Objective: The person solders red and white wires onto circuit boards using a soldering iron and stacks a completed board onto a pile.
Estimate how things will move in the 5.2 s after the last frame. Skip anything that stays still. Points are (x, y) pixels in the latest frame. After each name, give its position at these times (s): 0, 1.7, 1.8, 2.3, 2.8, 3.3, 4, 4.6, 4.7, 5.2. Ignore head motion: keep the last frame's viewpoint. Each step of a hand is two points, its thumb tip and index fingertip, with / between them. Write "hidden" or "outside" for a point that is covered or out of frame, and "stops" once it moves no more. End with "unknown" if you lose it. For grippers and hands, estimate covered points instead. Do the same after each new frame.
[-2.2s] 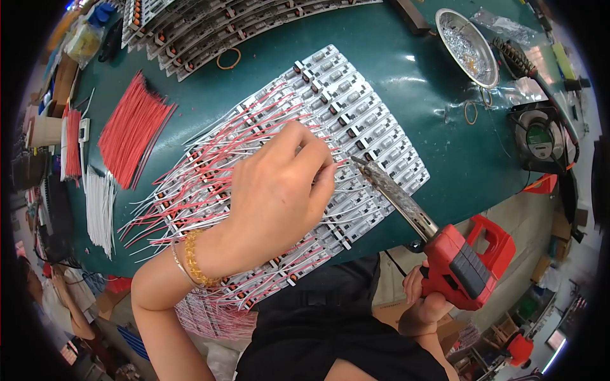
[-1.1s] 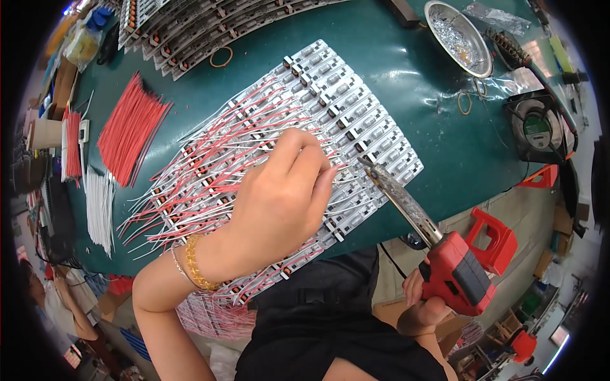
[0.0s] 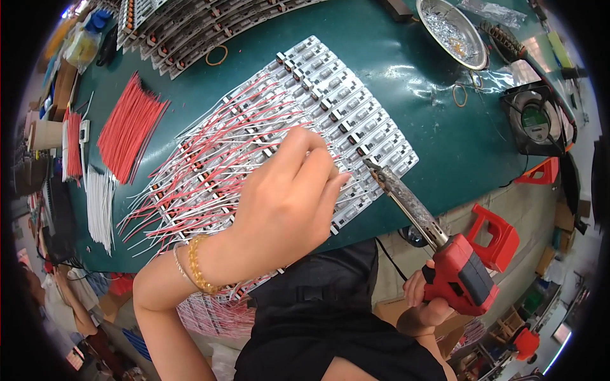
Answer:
small bunch of red wires: hidden hidden hidden hidden hidden (189, 136) (321, 203) stops
left hand: (335, 184)/(326, 177) (341, 182)/(340, 183) (341, 182)/(341, 183) (338, 177)/(336, 176) (142, 126)/(140, 121) (188, 141)/(187, 137) (332, 201)/(324, 203) stops
right hand: (439, 311)/(419, 247) (430, 312)/(416, 291) (424, 311)/(415, 290) (429, 312)/(413, 295) (442, 306)/(439, 253) (446, 308)/(441, 258) (435, 321)/(414, 309) (431, 322)/(416, 300) (432, 321)/(416, 304) (440, 322)/(425, 263)

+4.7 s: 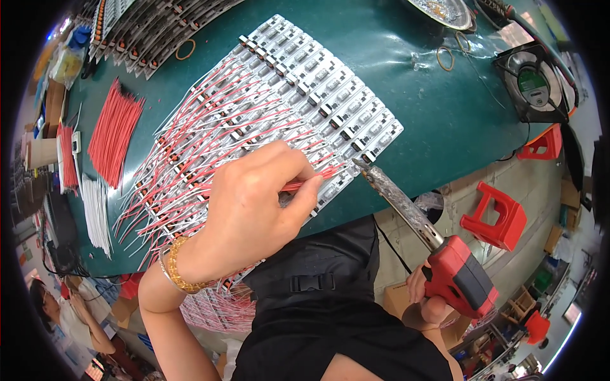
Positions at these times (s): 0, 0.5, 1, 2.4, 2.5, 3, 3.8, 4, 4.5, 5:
white circuit board panel: (116, 11) (116, 11) (116, 11) (116, 11) (116, 11) outside (314, 111) stops
small bunch of red wires: (297, 184) (296, 184) (314, 194) hidden hidden hidden hidden hidden hidden (173, 197)
left hand: (313, 182)/(303, 182) (311, 181)/(303, 180) (332, 187)/(322, 188) (220, 310)/(231, 308) (244, 289)/(255, 291) (241, 275)/(235, 260) (201, 322)/(200, 322) (205, 303)/(210, 305) (204, 291)/(205, 286) (178, 204)/(173, 196)
right hand: (436, 309)/(420, 290) (444, 310)/(427, 245) (447, 317)/(428, 269) (484, 190)/(503, 173) (481, 102)/(504, 71) outside unknown

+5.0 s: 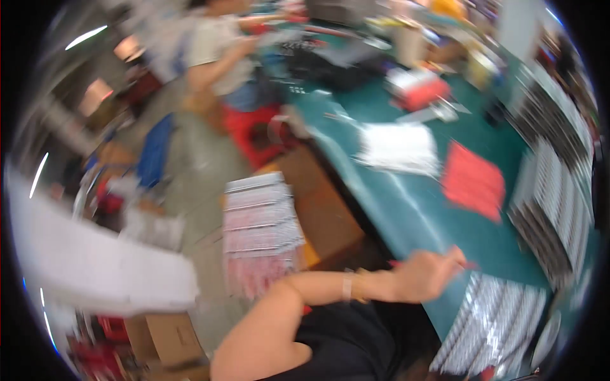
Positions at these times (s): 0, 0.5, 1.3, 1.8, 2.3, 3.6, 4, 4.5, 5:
small bunch of red wires: (457, 264) (471, 233) (448, 260) (449, 265) (448, 265) (458, 272) (448, 274) stops
left hand: (455, 270)/(457, 263) (472, 238)/(473, 229) (461, 265)/(453, 262) (457, 269)/(453, 266) (456, 269)/(452, 266) (462, 276)/(463, 274) (453, 277)/(452, 276) stops
right hand: (508, 341)/(521, 339) (472, 347)/(494, 348) outside/(442, 374) outside/(440, 375) outside/(443, 373) outside outside outside outside/(436, 371)

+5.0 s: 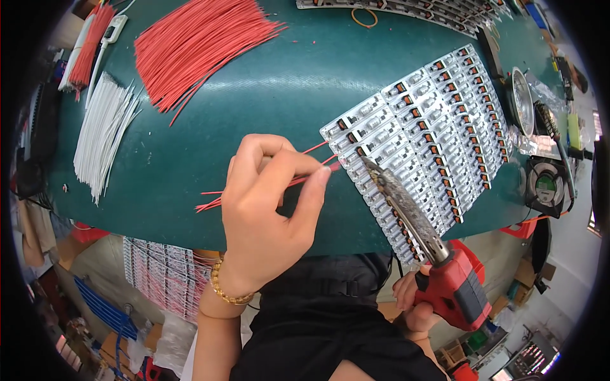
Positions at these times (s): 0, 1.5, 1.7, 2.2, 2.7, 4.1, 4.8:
small bunch of red wires: (295, 180) (320, 190) (320, 190) (319, 181) (321, 191) (296, 185) (296, 185)
small bunch of red wires: hidden hidden hidden hidden hidden (284, 118) (325, 221)
left hand: (317, 176)/(310, 177) (330, 194)/(328, 192) (329, 193)/(328, 191) (328, 195)/(324, 194) (334, 203)/(333, 206) (270, 128)/(265, 125) (333, 217)/(328, 223)
right hand: (418, 323)/(419, 257) (395, 321)/(400, 304) (394, 303)/(404, 300) (409, 312)/(404, 309) (401, 331)/(403, 307) (439, 318)/(431, 263) (401, 317)/(401, 312)

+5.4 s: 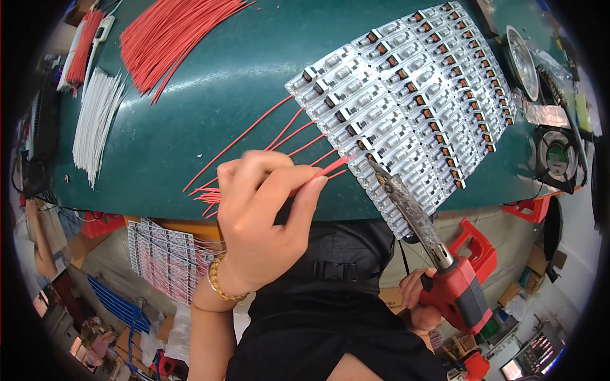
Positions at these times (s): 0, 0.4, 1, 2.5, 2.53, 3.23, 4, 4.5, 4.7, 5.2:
small bunch of red wires: (310, 178) (322, 192) (322, 190) (350, 221) (350, 215) (343, 209) (349, 220) (350, 219) (350, 218) (352, 229)
left hand: (314, 187)/(306, 185) (325, 195)/(319, 192) (325, 192)/(320, 191) (333, 212)/(328, 214) (340, 214)/(336, 216) (351, 208)/(341, 215) (348, 224)/(345, 226) unknown
right hand: (434, 304)/(421, 283) (409, 322)/(410, 302) (418, 320)/(412, 302) (435, 345)/(427, 278) (435, 346)/(426, 279) (418, 326)/(417, 317) (425, 339)/(414, 314) (418, 336)/(413, 316) (424, 336)/(417, 303) (425, 342)/(414, 315)

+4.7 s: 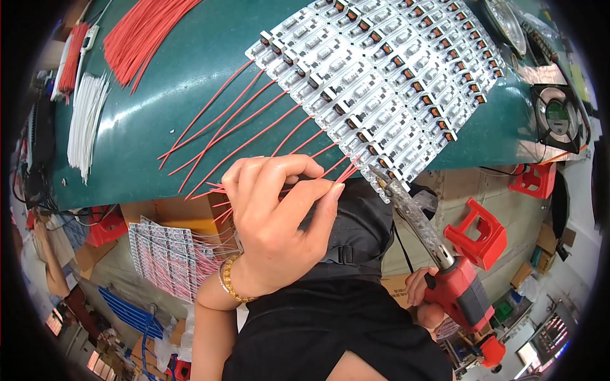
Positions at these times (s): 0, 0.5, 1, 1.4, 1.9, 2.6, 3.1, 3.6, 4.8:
small bunch of red wires: (332, 185) (337, 198) (338, 197) (347, 199) (348, 197) (288, 214) (355, 205) (359, 204) (361, 204)
left hand: (329, 190)/(324, 192) (336, 211)/(331, 210) (336, 209)/(330, 208) (345, 212)/(341, 211) (345, 209)/(341, 207) (205, 237)/(201, 232) (350, 223)/(348, 223) (356, 218)/(355, 219) (359, 219)/(357, 221)
right hand: (431, 321)/(422, 284) (433, 327)/(420, 298) (433, 324)/(421, 303) (443, 337)/(437, 269) (430, 327)/(421, 306) (452, 343)/(456, 278) (421, 294)/(428, 292) (429, 293)/(430, 286) (447, 303)/(439, 300)

